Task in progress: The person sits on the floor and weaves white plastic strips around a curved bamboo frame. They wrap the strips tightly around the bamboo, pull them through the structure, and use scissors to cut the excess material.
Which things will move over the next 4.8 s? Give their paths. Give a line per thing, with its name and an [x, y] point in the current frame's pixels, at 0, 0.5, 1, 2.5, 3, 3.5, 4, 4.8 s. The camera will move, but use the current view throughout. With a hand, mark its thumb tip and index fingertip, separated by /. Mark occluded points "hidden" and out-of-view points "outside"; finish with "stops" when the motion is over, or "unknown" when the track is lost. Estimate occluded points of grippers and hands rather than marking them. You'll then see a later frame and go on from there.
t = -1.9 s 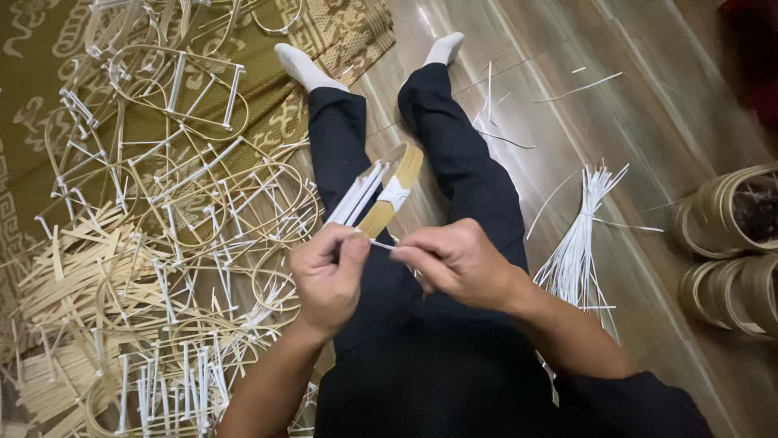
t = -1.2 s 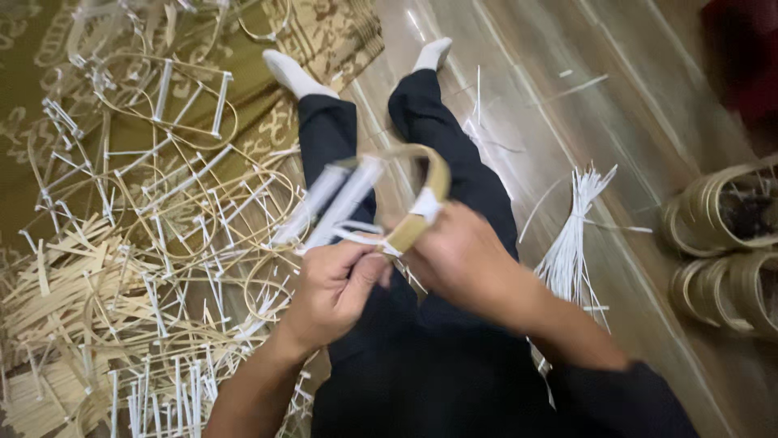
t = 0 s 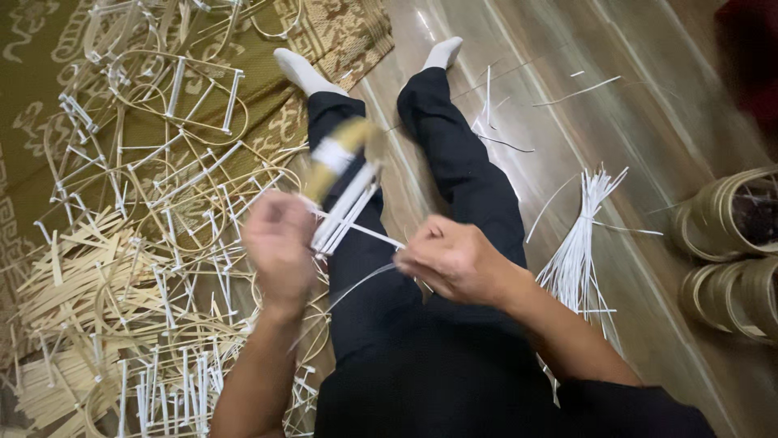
curved bamboo frame with white bindings: [340, 185] [407, 192] [450, 244] [382, 191] [408, 183] [437, 243] [388, 198] [324, 180]
white plastic strip: [395, 253] [403, 246] [376, 223] [404, 231] [400, 243] [401, 240] [370, 225] [401, 232]
left hand: [298, 201]/[305, 216] [387, 230]/[381, 235] [405, 265]/[418, 269] [334, 203]/[344, 220] [371, 222]/[375, 235] [408, 275]/[418, 287] [402, 264]/[411, 255] [386, 223]/[385, 209]
right hand: [403, 268]/[400, 255] [407, 254]/[405, 229] [373, 214]/[376, 203] [425, 226]/[430, 198] [414, 264]/[411, 220] [389, 219]/[383, 216] [425, 257]/[426, 234] [417, 263]/[410, 208]

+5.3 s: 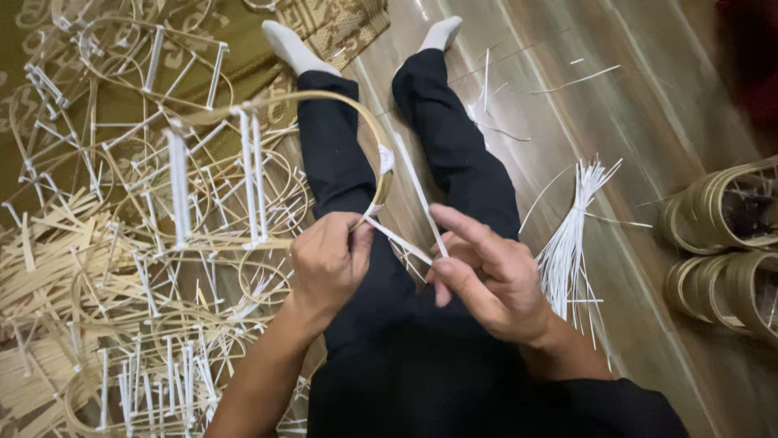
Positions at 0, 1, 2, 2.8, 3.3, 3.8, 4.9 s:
curved bamboo frame with white bindings: [286, 170] [353, 168] [334, 207] [344, 338] [363, 347] [345, 342] [335, 341]
white plastic strip: [428, 255] [432, 245] [331, 209] [390, 225] [414, 250] [411, 252] [383, 239]
left hand: [370, 218]/[359, 222] [360, 247]/[355, 244] [296, 212]/[280, 207] [379, 224]/[386, 221] [402, 241]/[392, 219] [401, 240]/[400, 233] [381, 251]/[376, 242]
right hand: [443, 264]/[437, 207] [453, 249]/[445, 220] [349, 229]/[323, 223] [402, 215]/[396, 194] [401, 230]/[393, 211] [399, 231]/[388, 219] [395, 232]/[387, 233]

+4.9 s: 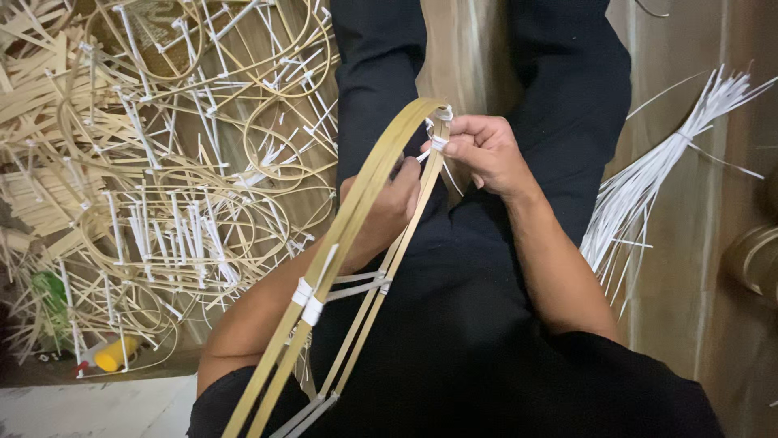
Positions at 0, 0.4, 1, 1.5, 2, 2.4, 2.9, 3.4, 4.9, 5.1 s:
curved bamboo frame with white bindings: [346, 274] [344, 272] [345, 272] [346, 273] [356, 280] [354, 288] [358, 278] [360, 277] [252, 57] [151, 76]
white plastic strip: [428, 153] [427, 151] [426, 151] [431, 149] [414, 139] [401, 132] [376, 99] [436, 153] hidden hidden
left hand: [423, 173]/[419, 161] [423, 176]/[424, 169] [422, 178]/[425, 171] [428, 167]/[431, 155] [448, 142]/[435, 132] [285, 96]/[285, 99] [423, 138]/[410, 119] [435, 142]/[426, 139] [148, 66]/[151, 45] [153, 85]/[140, 55]
right hand: [447, 144]/[435, 140] [446, 143]/[434, 139] [443, 145]/[432, 139] [442, 147]/[428, 123] [442, 150]/[428, 127] [442, 151]/[436, 118] [435, 150]/[429, 114] [423, 164]/[426, 114] [613, 186]/[621, 179] [573, 193]/[581, 190]

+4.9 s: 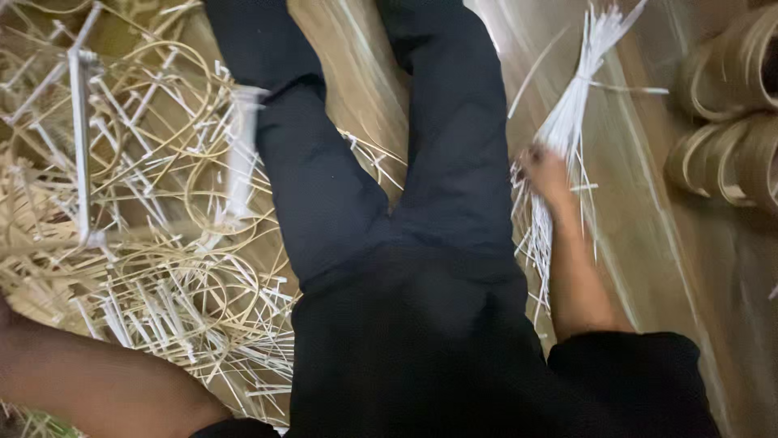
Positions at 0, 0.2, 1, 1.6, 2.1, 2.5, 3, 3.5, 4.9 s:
curved bamboo frame with white bindings: [122, 152] [14, 203] [181, 180] [176, 171] [164, 161] [184, 180] [172, 201] [164, 207] [316, 250]
white plastic strip: hidden hidden [222, 223] [189, 229] [254, 211] [264, 214] [266, 223] [264, 211] outside
dark scissors: hidden hidden hidden hidden [553, 176] [453, 233] [290, 298] [275, 295] hidden
left hand: [17, 194]/[16, 175] [18, 209]/outside [166, 225]/[149, 227] [198, 222]/[148, 215] [197, 218]/[137, 205] [224, 224]/[166, 213] [226, 236]/[173, 233] [240, 235]/[175, 246] [332, 187]/[339, 172]
right hand: [517, 148]/[523, 140] [492, 166]/[500, 160] [523, 141]/[528, 141] [493, 171]/[501, 175] [548, 189]/[554, 175] [437, 242]/[430, 216] [287, 333]/[299, 320] [263, 321]/[286, 323] [479, 211]/[485, 209]

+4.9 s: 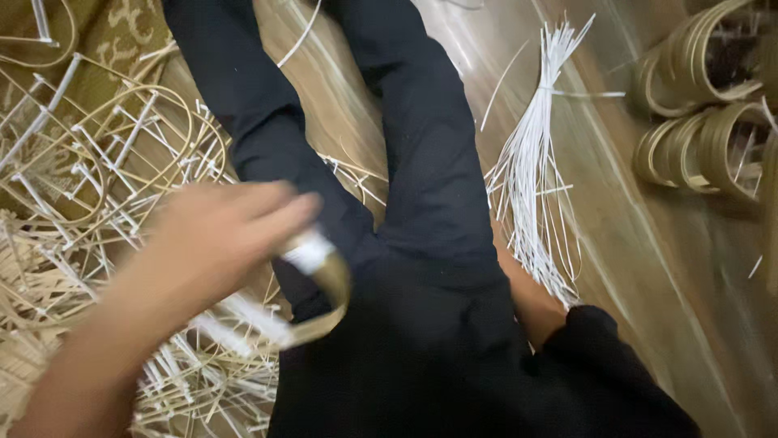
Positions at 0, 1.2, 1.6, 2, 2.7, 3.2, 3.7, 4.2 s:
curved bamboo frame with white bindings: [280, 292] [286, 214] [167, 234] [195, 230] [219, 220] [216, 223] [216, 220] [213, 211]
white plastic strip: hidden [472, 140] [543, 53] [641, 90] [497, 117] stops
long white plastic strip: hidden hidden hidden hidden [553, 189] [556, 173] stops
left hand: [291, 229]/[294, 214] [318, 248]/[322, 242] [127, 318]/[159, 314] [152, 300]/[177, 300] [186, 278]/[207, 287] [196, 280]/[215, 292] [196, 274]/[214, 285] [192, 267]/[213, 275]
right hand: [461, 223]/[466, 221] [469, 143]/[475, 132] [558, 82]/[564, 75] [644, 120]/[660, 87] [529, 204]/[533, 193] [547, 176]/[557, 165] [557, 169]/[566, 162] [556, 170]/[568, 165]

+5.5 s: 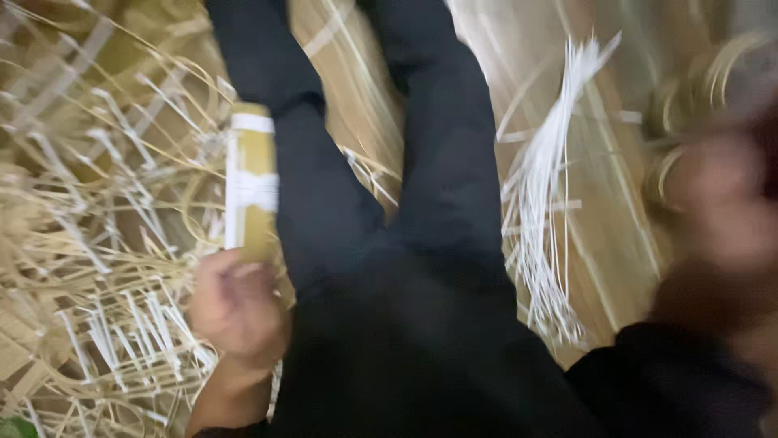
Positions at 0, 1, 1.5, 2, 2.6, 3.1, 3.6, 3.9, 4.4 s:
curved bamboo frame with white bindings: [252, 189] [252, 209] [291, 212] [282, 216] [287, 218] [297, 210] [301, 213] [317, 214] [408, 260]
long white plastic strip: [566, 183] [316, 249] [336, 271] [367, 271] [326, 286] [359, 273] [342, 279] [341, 277] [304, 257]
left hand: [250, 265]/[256, 255] [229, 283]/[260, 271] [296, 280]/[305, 258] [306, 287]/[310, 267] [279, 280]/[292, 283] [280, 271]/[287, 280] [264, 275]/[281, 279] [271, 267]/[296, 278] [324, 299]/[352, 311]
right hand: [649, 167]/[713, 132] [455, 144]/[470, 124] [338, 298]/[319, 258] [397, 298]/[369, 267] [326, 297]/[349, 304] [316, 293]/[339, 292] [314, 303]/[339, 300] [315, 299]/[324, 288] [274, 237]/[250, 236]

